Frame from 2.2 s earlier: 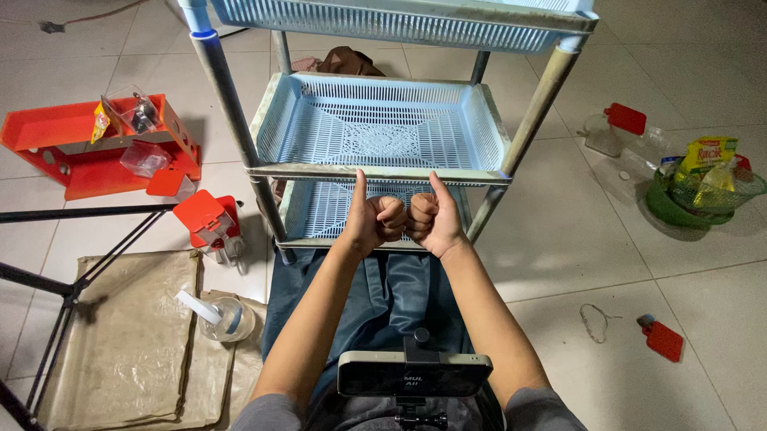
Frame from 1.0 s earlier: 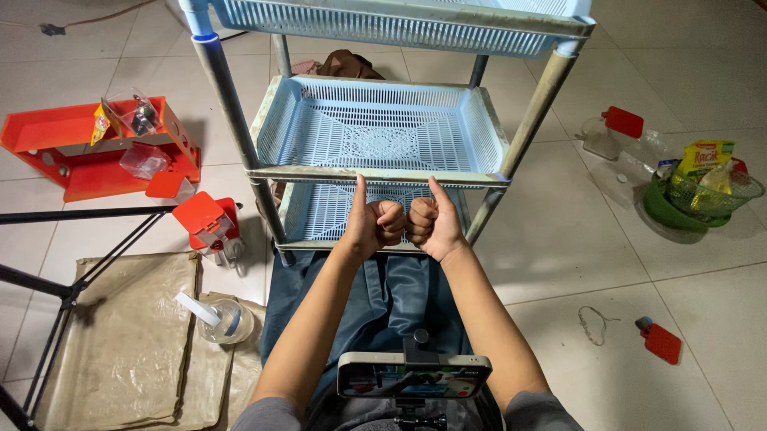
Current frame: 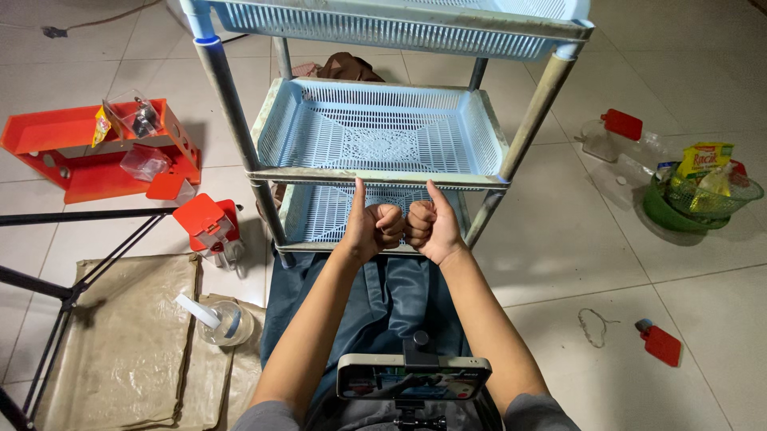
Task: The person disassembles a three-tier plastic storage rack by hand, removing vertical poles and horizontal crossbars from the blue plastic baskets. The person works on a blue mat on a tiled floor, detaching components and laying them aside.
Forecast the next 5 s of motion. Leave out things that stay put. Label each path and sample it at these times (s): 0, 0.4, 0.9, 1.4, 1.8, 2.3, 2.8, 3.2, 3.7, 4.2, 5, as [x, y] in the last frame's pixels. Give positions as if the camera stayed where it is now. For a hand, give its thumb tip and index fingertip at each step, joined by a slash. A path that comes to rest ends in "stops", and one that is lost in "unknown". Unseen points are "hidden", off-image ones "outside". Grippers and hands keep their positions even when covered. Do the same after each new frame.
blue three-tier plastic rack: [383, 144] [383, 144] [383, 144] [382, 138] [394, 132] [438, 125] [475, 156] [480, 157] stops
left hand: [353, 178]/[373, 223] [352, 181]/[371, 225] [335, 183]/[324, 185] [283, 179]/[276, 178] [315, 224]/[310, 221] [367, 215]/[353, 202] [382, 251]/[363, 229] [385, 250]/[373, 237] [385, 254]/[374, 238] stops
right hand: [433, 181]/[438, 218] [427, 182]/[434, 218] [400, 196]/[407, 186] [400, 204]/[417, 161] [417, 192]/[445, 139] [366, 224]/[376, 193] [384, 197]/[396, 214] [383, 201]/[392, 215] [383, 206]/[397, 223] [384, 214]/[399, 227] [396, 198]/[396, 218]

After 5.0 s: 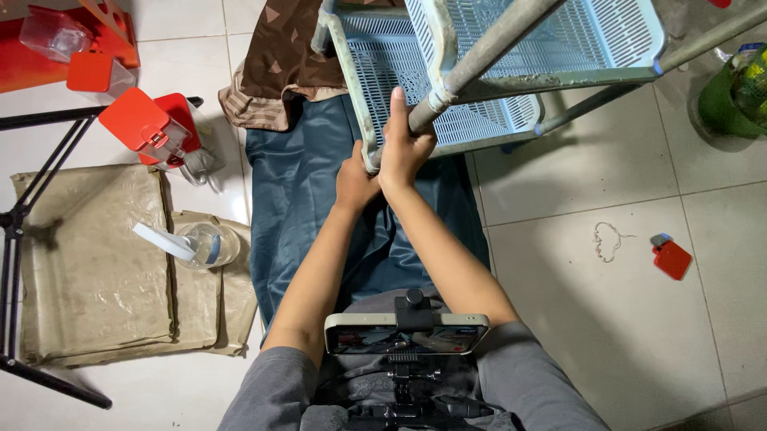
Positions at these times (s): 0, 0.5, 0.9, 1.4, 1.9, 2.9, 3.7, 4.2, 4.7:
blue three-tier plastic rack: [518, 43] [510, 35] [507, 18] [514, 25] [517, 13] [505, 23] [506, 20] [499, 29] [502, 36]
left hand: [388, 165]/[369, 148] [377, 162]/[369, 137] [362, 146]/[353, 131] [368, 147]/[352, 144] [366, 152]/[351, 145] [365, 147]/[355, 138] [365, 148]/[355, 137] [367, 148]/[355, 134] [369, 150]/[359, 139]
right hand: [398, 98]/[396, 125] [385, 118]/[402, 127] [360, 120]/[368, 104] [353, 105]/[364, 128] [377, 161]/[391, 148] [361, 131]/[366, 128] [359, 128]/[366, 124] [359, 136]/[363, 132] [358, 142]/[361, 135]

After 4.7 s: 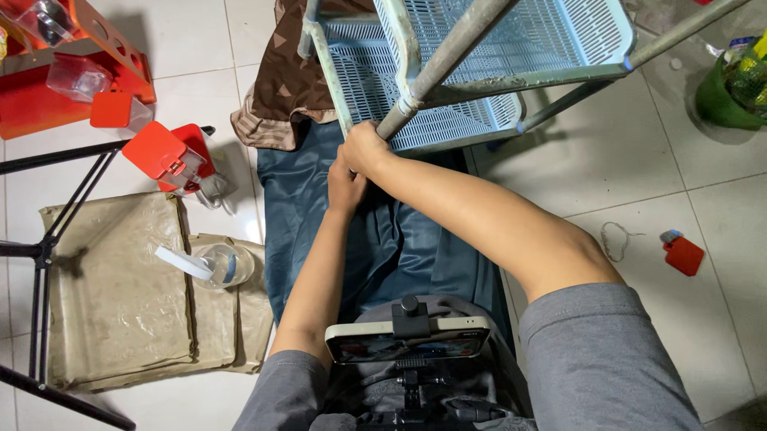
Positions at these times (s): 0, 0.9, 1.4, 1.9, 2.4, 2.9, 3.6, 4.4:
blue three-tier plastic rack: [491, 42] [489, 20] [493, 31] stops
left hand: [368, 162]/[358, 152] [353, 169]/[338, 137] [400, 144]/[393, 148] [381, 122]/[374, 122] [380, 98]/[394, 142] [355, 106]/[385, 126] [384, 97]/[391, 139] [350, 132]/[355, 122]
right hand: [358, 155]/[361, 149] [380, 172]/[389, 150] [382, 170]/[385, 151] [383, 167]/[388, 154] [380, 174]/[386, 159] [381, 171]/[390, 153] [376, 174]/[383, 154] [377, 165]/[382, 136]

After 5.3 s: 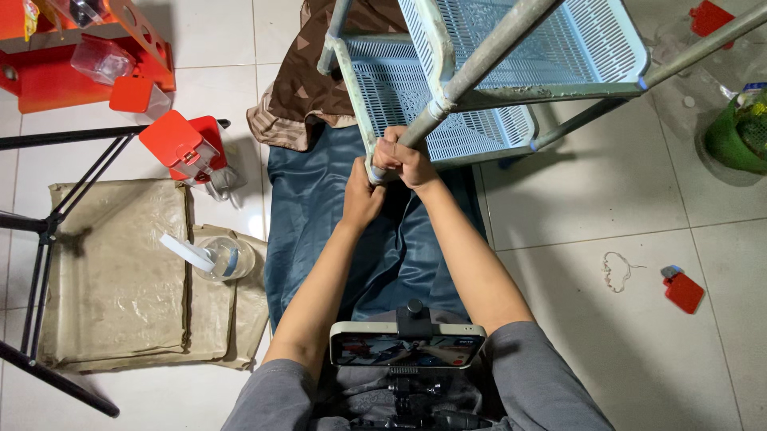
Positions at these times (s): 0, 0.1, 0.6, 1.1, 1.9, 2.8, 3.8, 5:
left hand: [380, 184]/[375, 162] [382, 186]/[377, 163] [386, 176]/[371, 166] [381, 178]/[369, 165] [381, 177]/[369, 165] [380, 179]/[369, 165] [378, 177]/[368, 162] [421, 129]/[415, 125]
right hand: [383, 141]/[401, 155] [389, 149]/[407, 158] [397, 106]/[405, 135] [394, 138]/[410, 144] [382, 162]/[399, 165] [399, 136]/[414, 150] [391, 138]/[406, 151] [492, 91]/[470, 88]

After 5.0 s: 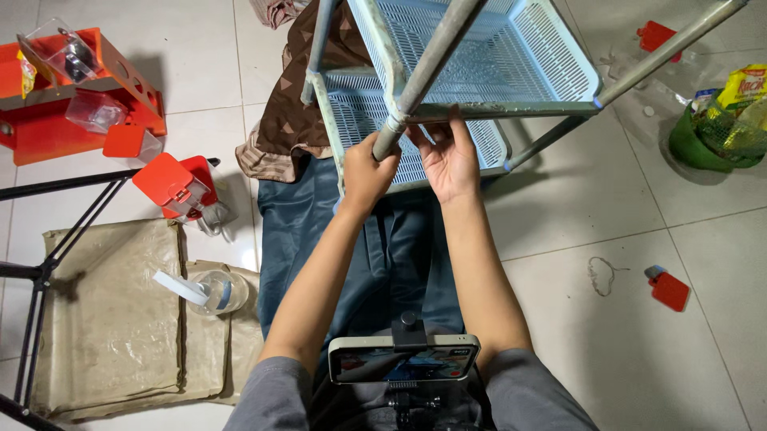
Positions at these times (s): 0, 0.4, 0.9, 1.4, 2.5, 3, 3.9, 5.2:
blue three-tier plastic rack: [473, 74] [467, 72] [467, 72] [463, 67] [347, 61] [324, 58] [346, 48] [335, 54]
left hand: [396, 151]/[390, 148] [398, 154]/[379, 159] [381, 171]/[371, 177] [392, 165]/[386, 168] [228, 125]/[186, 118] [424, 215]/[414, 184] [376, 195]/[374, 184] [377, 193]/[318, 178]
right hand: [457, 113]/[437, 112] [459, 108]/[440, 110] [463, 102]/[425, 112] [465, 106]/[428, 113] [449, 138]/[451, 145] [415, 135]/[422, 150] [386, 148]/[390, 156] [370, 165]/[381, 179]

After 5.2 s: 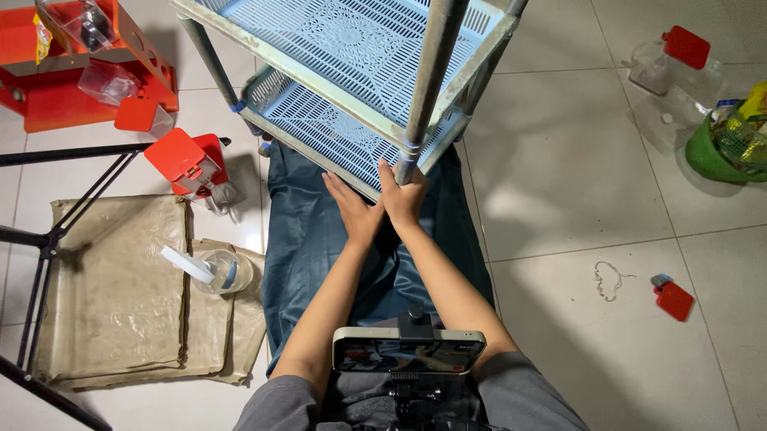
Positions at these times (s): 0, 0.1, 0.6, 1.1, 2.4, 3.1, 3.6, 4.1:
blue three-tier plastic rack: [354, 48] [353, 49] [346, 49] [342, 39] [342, 44] [341, 54] [339, 50] [339, 41]
left hand: [386, 190]/[328, 172] [387, 189]/[330, 170] [353, 169]/[308, 151] [422, 142]/[401, 115] [416, 141]/[390, 106] [410, 141]/[389, 112] [405, 133]/[391, 110] [412, 142]/[395, 121]
right hand: [382, 161]/[392, 176] [382, 162]/[391, 177] [416, 159]/[440, 134] [394, 23]/[409, 64] [384, 99]/[400, 74] [391, 95]/[401, 74] [388, 98]/[397, 81] [381, 53]/[391, 80]

